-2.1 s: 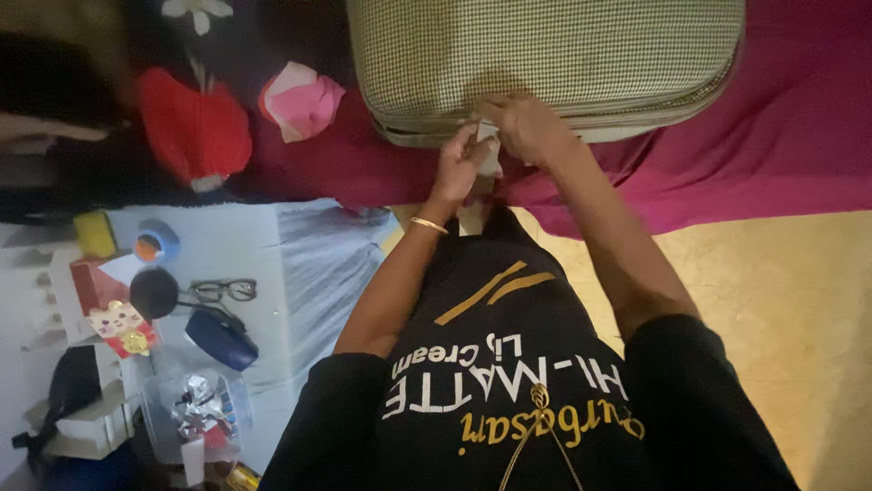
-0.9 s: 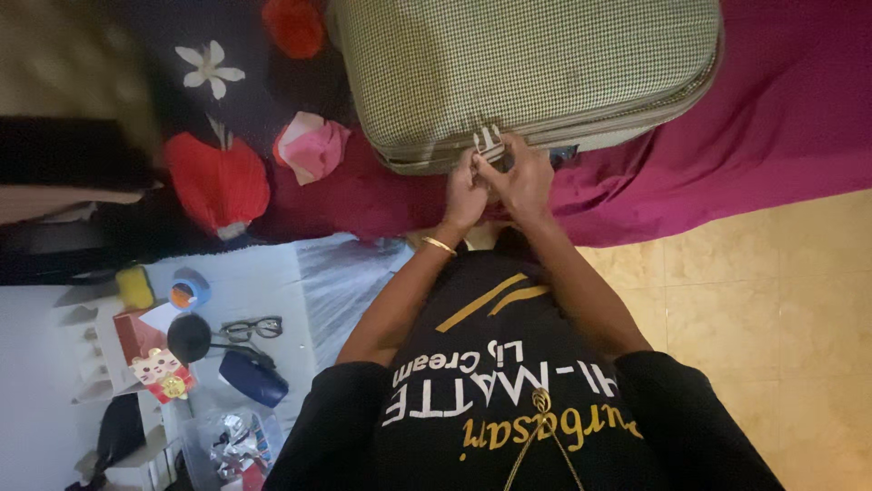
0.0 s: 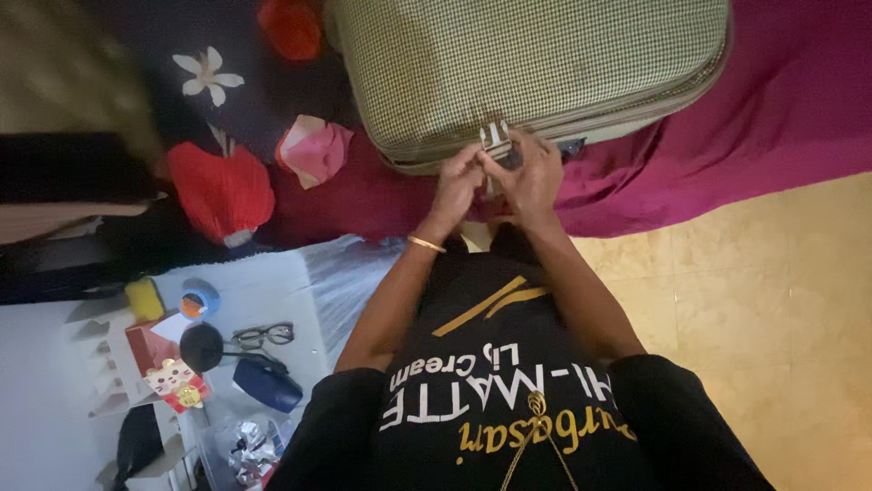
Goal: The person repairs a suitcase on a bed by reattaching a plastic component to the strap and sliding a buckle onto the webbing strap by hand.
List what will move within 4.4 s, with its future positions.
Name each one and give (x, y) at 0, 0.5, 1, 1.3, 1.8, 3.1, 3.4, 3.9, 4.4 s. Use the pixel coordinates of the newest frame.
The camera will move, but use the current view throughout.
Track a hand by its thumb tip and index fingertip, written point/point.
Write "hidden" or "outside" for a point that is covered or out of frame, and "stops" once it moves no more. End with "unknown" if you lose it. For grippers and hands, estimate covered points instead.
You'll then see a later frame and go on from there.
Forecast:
beige plastic buckle: (496, 139) (489, 142) (492, 147) (492, 138) (487, 143) (491, 177) (490, 167) stops
beige webbing strap: (490, 183) (485, 187) (480, 191) (488, 197) (493, 186) (507, 190) (506, 183) stops
left hand: (483, 167)/(492, 149) (482, 148)/(489, 150) (484, 149)/(487, 154) (486, 148)/(488, 153) (483, 152)/(479, 157) (493, 194)/(499, 163) (494, 184)/(501, 153) stops
right hand: (478, 155)/(511, 130) (475, 162)/(499, 131) (473, 164)/(505, 131) (470, 161)/(499, 123) (501, 164)/(501, 154) (509, 181)/(502, 176) stops

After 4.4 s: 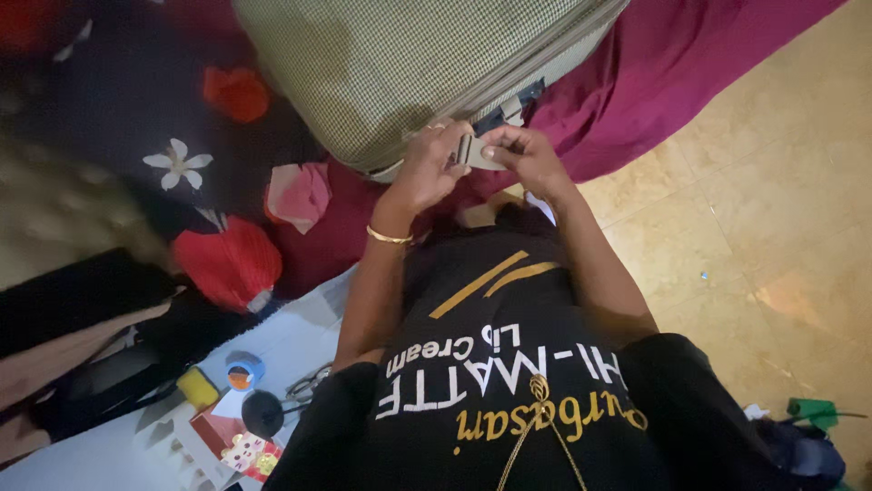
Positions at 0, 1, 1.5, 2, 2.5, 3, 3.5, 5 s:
beige plastic buckle: (461, 150) (459, 155) (460, 156) (461, 159) (468, 157) (476, 159) (477, 162) (473, 141)
left hand: (467, 166)/(469, 131) (463, 172)/(464, 140) (465, 171)/(467, 140) (463, 170)/(466, 139) (457, 168)/(465, 142) (461, 168)/(474, 133) (469, 164)/(480, 136) (462, 151)/(469, 89)
right hand: (486, 154)/(482, 146) (473, 153)/(468, 155) (475, 151)/(471, 149) (479, 154)/(476, 152) (477, 154)/(473, 151) (481, 157)/(475, 152) (484, 156)/(478, 147) (485, 150)/(476, 104)

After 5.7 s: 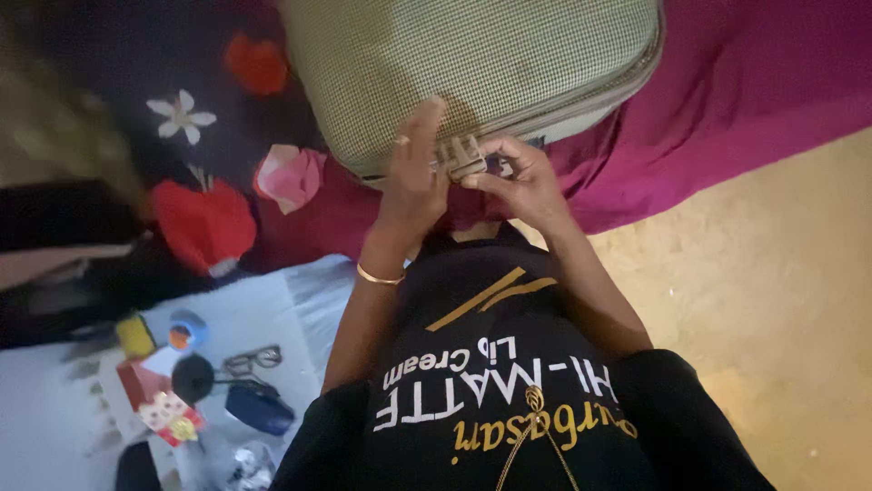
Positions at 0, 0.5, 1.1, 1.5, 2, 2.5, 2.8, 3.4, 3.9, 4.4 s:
beige plastic buckle: (461, 155) (543, 116) outside outside outside outside outside outside stops
beige webbing strap: (463, 175) (530, 147) (466, 38) (496, 7) outside outside outside (496, 5) stops
left hand: (444, 159)/(440, 108) (488, 161)/(483, 142) (471, 84)/(471, 64) (492, 57)/(491, 29) (475, 76)/(469, 57) (484, 95)/(470, 62) (482, 97)/(473, 68) (467, 115)/(473, 77) (467, 120)/(465, 87) (483, 127)/(469, 83)
right hand: (468, 182)/(471, 160) (497, 147)/(504, 129) (485, 73)/(488, 52) (503, 24)/(506, 1) outside outside (481, 13)/outside (530, 103)/(502, 71) (539, 112)/(534, 94) (526, 105)/(517, 66)

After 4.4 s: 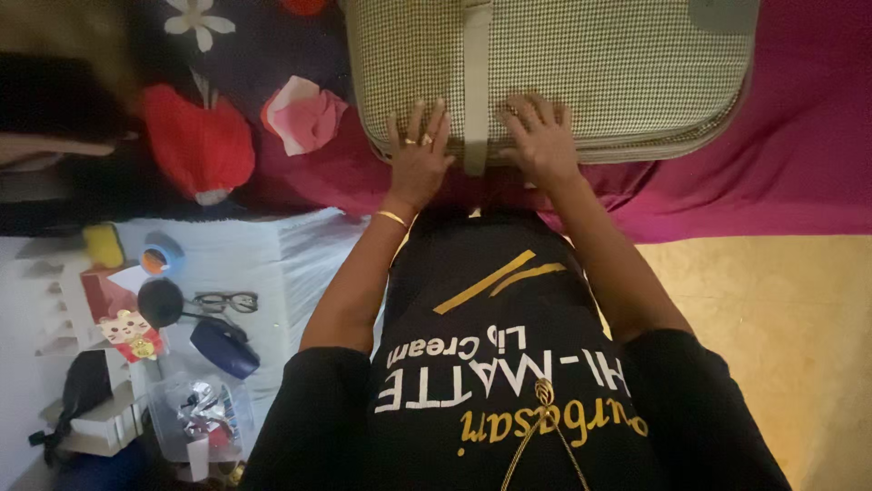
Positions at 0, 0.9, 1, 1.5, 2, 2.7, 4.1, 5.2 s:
beige plastic buckle: (477, 3) (477, 3) (477, 3) (477, 3) (477, 3) (485, 43) (508, 6) (476, 14)
beige webbing strap: (476, 89) (476, 89) (476, 89) (476, 89) (476, 89) (484, 139) (498, 97) (475, 61)
left hand: (454, 159)/(448, 115) (433, 131)/(446, 103) (437, 128)/(445, 99) (428, 131)/(438, 101) (425, 155)/(434, 126) (471, 129)/(459, 91) (488, 131)/(477, 117) (508, 135)/(491, 87)
right hand: (500, 151)/(499, 113) (506, 150)/(498, 120) (506, 151)/(498, 121) (514, 163)/(494, 120) (510, 169)/(484, 139) (476, 72)/(499, 41) (499, 38)/(511, 24) (538, 121)/(541, 98)

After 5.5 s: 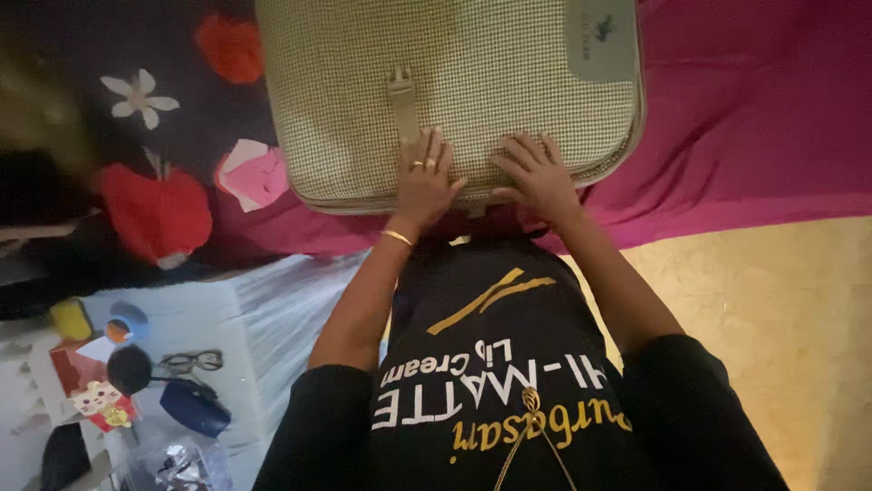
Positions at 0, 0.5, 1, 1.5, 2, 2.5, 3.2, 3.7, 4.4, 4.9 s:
beige plastic buckle: (399, 82) (399, 82) (407, 66) (349, 99) stops
beige webbing strap: (406, 123) (406, 123) (398, 111) (367, 159) stops
left hand: (466, 181)/(448, 143) (455, 181)/(436, 140) (451, 186)/(429, 144) (457, 209)/(435, 147) (459, 203)/(453, 159) (461, 197)/(460, 191) (462, 203)/(461, 197) (468, 192)/(457, 177) (463, 200)/(465, 174) (466, 204)/(481, 178)
right hand: (495, 191)/(495, 156) (428, 136)/(425, 115) (409, 100)/(404, 85) (418, 100)/(419, 77) (495, 181)/(496, 158) (498, 195)/(500, 184) (495, 181)/(489, 157) (496, 193)/(496, 183) (494, 206)/(499, 202) (508, 212)/(506, 197)

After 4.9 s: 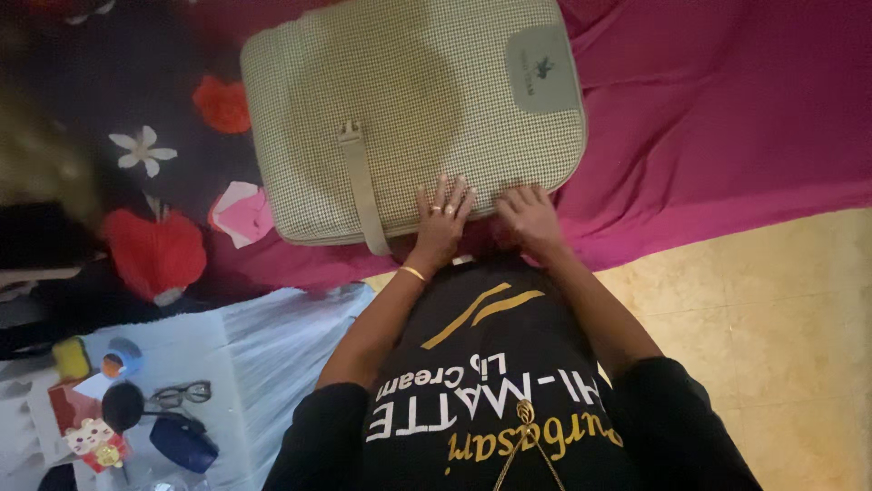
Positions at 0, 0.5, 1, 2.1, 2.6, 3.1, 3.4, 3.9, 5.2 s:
left hand: (461, 215)/(473, 188) (476, 206)/(485, 179) (516, 195)/(507, 185) (527, 167)/(524, 145) (529, 169)/(528, 139) (547, 164)/(537, 133) (511, 141)/(493, 110) (509, 146)/(488, 109) outside
right hand: (502, 219)/(499, 205) (551, 187)/(544, 175) (539, 154)/(552, 130) (525, 137)/(557, 99) (529, 134)/(557, 113) (533, 129)/(556, 112) (536, 128)/(563, 107) (518, 102)/(527, 54) outside

